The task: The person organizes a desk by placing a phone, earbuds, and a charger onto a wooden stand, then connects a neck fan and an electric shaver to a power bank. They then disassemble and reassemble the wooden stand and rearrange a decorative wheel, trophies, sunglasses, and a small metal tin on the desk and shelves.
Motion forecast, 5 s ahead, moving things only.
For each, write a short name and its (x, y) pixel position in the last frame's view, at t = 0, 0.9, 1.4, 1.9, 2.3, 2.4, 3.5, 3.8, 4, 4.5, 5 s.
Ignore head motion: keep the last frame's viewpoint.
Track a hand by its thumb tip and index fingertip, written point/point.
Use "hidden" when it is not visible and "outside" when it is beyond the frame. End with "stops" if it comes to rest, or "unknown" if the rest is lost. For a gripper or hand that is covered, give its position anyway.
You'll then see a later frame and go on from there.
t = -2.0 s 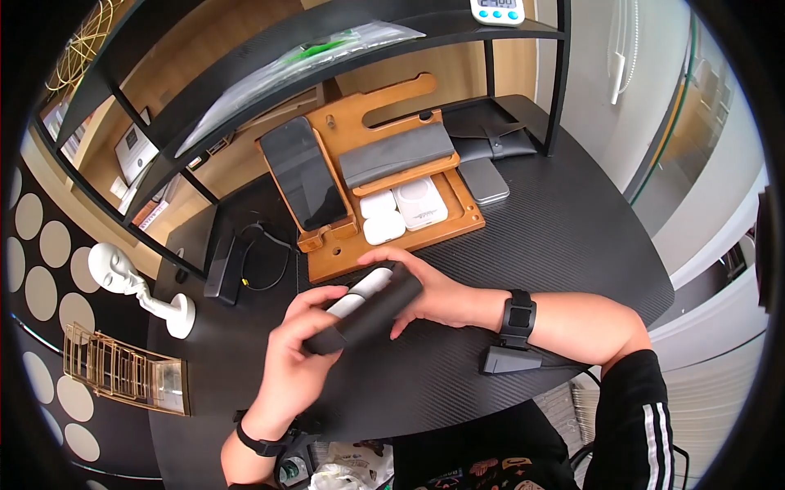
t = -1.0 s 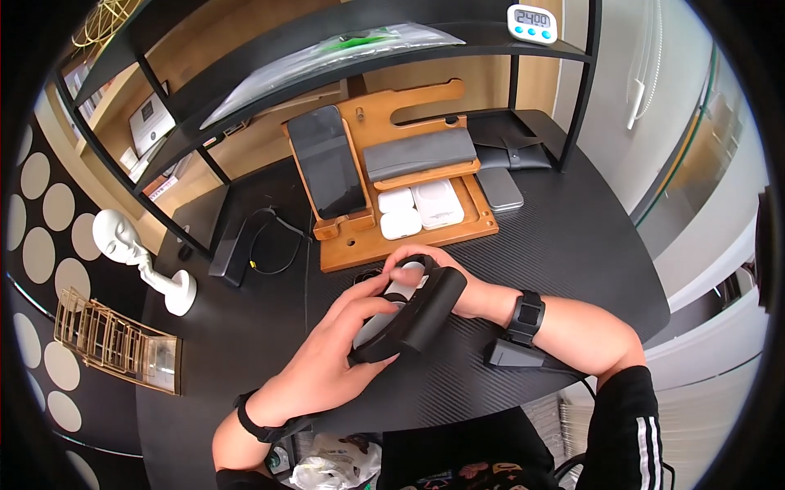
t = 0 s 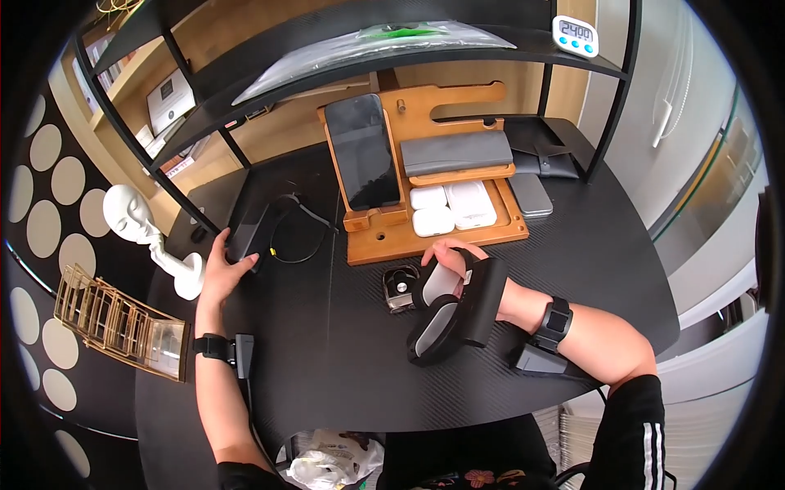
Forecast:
dark gray power bank: (248, 235) (260, 260) (244, 277) (166, 300) (149, 335) (150, 339) (189, 358) (201, 357) (216, 343) (274, 331) (229, 305)
black cable with yellow tag: (300, 236) (311, 256) (314, 274) (191, 262) (296, 323) (297, 318) (331, 317) (338, 319) (330, 362) (341, 389) (307, 345)
short dark braided cable: (312, 213) (319, 221) (321, 244) (171, 207) (134, 286) (136, 295) (187, 321) (199, 313) (268, 275) (350, 245) (296, 234)
left hand: (252, 256)/(228, 228) (265, 290)/(240, 260) (234, 288)/(248, 280) (147, 319)/(198, 286) (126, 340)/(173, 291) (127, 344)/(176, 290) (140, 365)/(221, 306) (151, 368)/(235, 307) (210, 385)/(255, 326) (303, 366)/(246, 317) (234, 310)/(242, 299)

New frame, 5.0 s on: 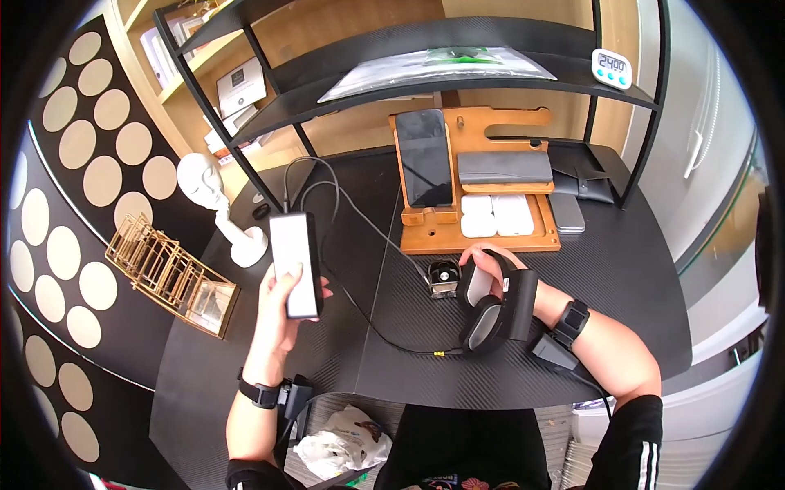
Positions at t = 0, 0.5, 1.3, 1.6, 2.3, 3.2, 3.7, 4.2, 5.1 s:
black folding neck fan: (498, 303) (498, 302) (500, 302) (499, 305) (454, 336) (368, 338) (285, 298) (279, 297) (290, 320)
dark gray power bank: (296, 265) (292, 272) (305, 301) (309, 306) (299, 305) stops
black cable with yellow tag: (357, 306) (339, 333) (386, 391) (378, 383) (339, 339) (339, 339) (339, 339) (332, 345) (411, 245)
short dark braided cable: (363, 216) (359, 236) (401, 323) (401, 345) (420, 383) stops
left hand: (299, 269)/(306, 263) (292, 276)/(286, 271) (291, 324)/(294, 285) (286, 322)/(300, 286) (409, 417)/(400, 300) (323, 309)/(387, 297) (232, 269)/(293, 254) (223, 271)/(291, 244) (210, 306)/(299, 252)
right hand: (475, 249)/(462, 264) (474, 250)/(461, 265) (472, 250)/(461, 266) (471, 249)/(460, 265) (452, 284)/(444, 277) (439, 333)/(426, 277) (380, 405)/(360, 398) (373, 334)/(363, 326) (425, 292)/(427, 259)

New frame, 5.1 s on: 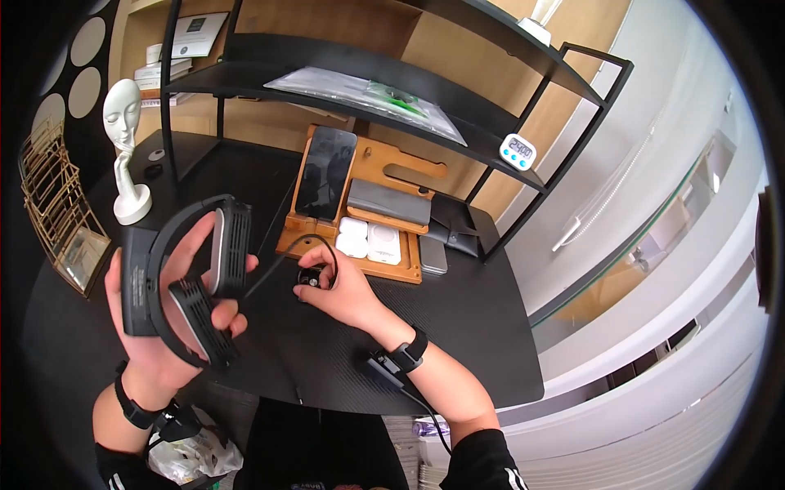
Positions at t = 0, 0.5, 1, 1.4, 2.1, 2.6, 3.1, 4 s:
black folding neck fan: (186, 282) (200, 276) (217, 290) (221, 290) (250, 320) stops
black cable with yellow tag: (309, 240) (286, 279) (311, 304) (298, 340) (296, 353) (302, 348) (310, 356) (302, 354)
left hand: (114, 243)/(211, 216) (151, 235)/(222, 228) (168, 245)/(237, 243) (182, 253)/(244, 272) (224, 283)/(265, 320) (228, 294)/(270, 329) (225, 293)/(271, 325) (221, 289)/(278, 329)
right hand: (300, 291)/(308, 261) (277, 340)/(263, 340) (266, 360)/(255, 358) (281, 345)/(303, 331) (282, 311)/(292, 338) (296, 294)/(297, 327) (276, 319)/(295, 335) (276, 311)/(281, 323)

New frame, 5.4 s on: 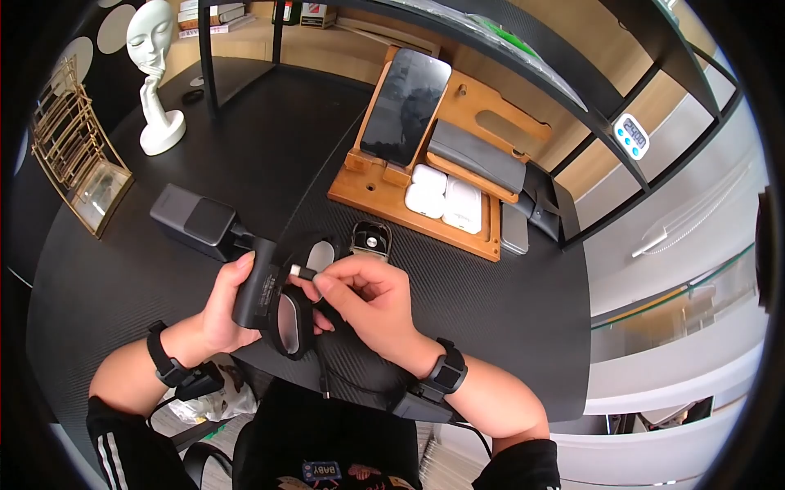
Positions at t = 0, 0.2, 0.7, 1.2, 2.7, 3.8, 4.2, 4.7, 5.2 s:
black folding neck fan: (277, 294) (279, 294) (282, 295) (286, 296) (293, 299) (270, 293) (232, 303) (241, 304) (245, 301)
black cable with yellow tag: (350, 380) (350, 380) (350, 382) (351, 383) (354, 384) (370, 398) (380, 381) (347, 366) (357, 376)
left hand: (242, 242)/(314, 295) (241, 246)/(313, 287) (246, 251)/(313, 289) (252, 259)/(313, 293) (267, 273)/(317, 293) (261, 265)/(298, 297) (233, 364)/(219, 312) (232, 363)/(219, 311) (234, 364)/(246, 287)
right hand: (323, 282)/(319, 286) (312, 297)/(315, 300) (311, 304)/(327, 314) (313, 306)/(333, 318) (309, 303)/(340, 318) (389, 211)/(390, 222) (373, 245)/(383, 223) (365, 262)/(376, 229) (360, 256)/(380, 226)

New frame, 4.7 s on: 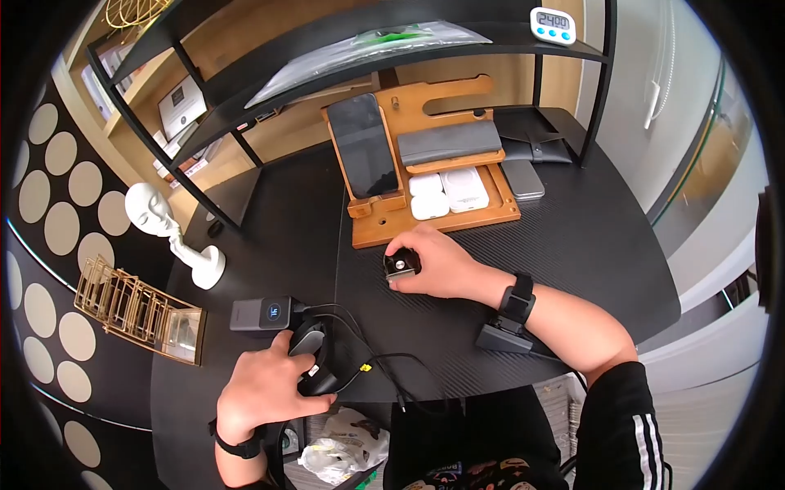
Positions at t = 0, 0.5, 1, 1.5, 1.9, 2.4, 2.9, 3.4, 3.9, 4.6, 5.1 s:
black folding neck fan: (314, 358) (313, 354) (325, 378) stops
small metallic electric shaver: (401, 265) (398, 263) (349, 291) (316, 319) (315, 314) (330, 322) (343, 329) (334, 326) (328, 322) (322, 318) (328, 321)
black cable with yellow tag: (407, 370) (414, 375) (414, 375) (414, 375) (414, 375) (422, 387) (470, 359) (463, 313) (465, 394) stops
short dark braided cable: (367, 345) (367, 345) (367, 345) (367, 345) (367, 345) (367, 345) (367, 345) (367, 345) (367, 345) (376, 339) (387, 324)
left hand: (326, 403)/(304, 370) (328, 403)/(312, 345) (358, 359)/(308, 280) (316, 326)/(311, 309) (297, 307)/(320, 300) (323, 315)/(336, 308) (348, 335)/(345, 320) (330, 323)/(335, 313) (325, 319)/(332, 309) stops
right hand: (398, 283)/(395, 254) (392, 281)/(397, 249) (357, 290)/(348, 280) (360, 306)/(350, 310) (381, 346)/(368, 337) (396, 344)/(385, 325) (387, 316)/(376, 331) (388, 269)/(380, 269) (402, 344)/(397, 346) (385, 347)/(382, 332) (384, 327)/(383, 325)

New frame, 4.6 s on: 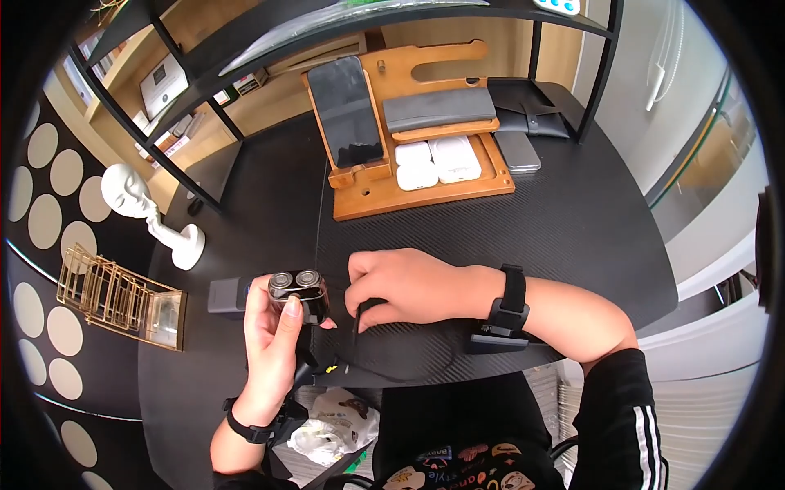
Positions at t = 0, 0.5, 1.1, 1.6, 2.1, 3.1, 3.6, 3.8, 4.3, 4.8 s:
small metallic electric shaver: (298, 298) (305, 301) (310, 301) (277, 287) (275, 286) (286, 286) (287, 288) (289, 288) (294, 291) (311, 294)
short dark braided cable: (357, 321) (370, 304) (351, 247) (348, 259) (328, 292) (340, 291) (338, 285) (342, 285) (346, 293) (350, 296)
left hand: (295, 297)/(298, 282) (298, 299)/(303, 284) (315, 309)/(309, 287) (256, 286)/(284, 277) (246, 286)/(288, 277) (266, 288)/(290, 275) (260, 284)/(299, 279) (261, 284)/(301, 280) (281, 291)/(303, 283) (307, 300)/(314, 285)
right hand: (368, 329)/(364, 312) (367, 307)/(365, 305) (350, 248)/(337, 237) (350, 249)/(335, 283) (341, 329)/(345, 332) (333, 319)/(359, 326) (338, 304)/(340, 323) (339, 305)/(339, 323) (339, 305)/(357, 320) (344, 303)/(342, 295)

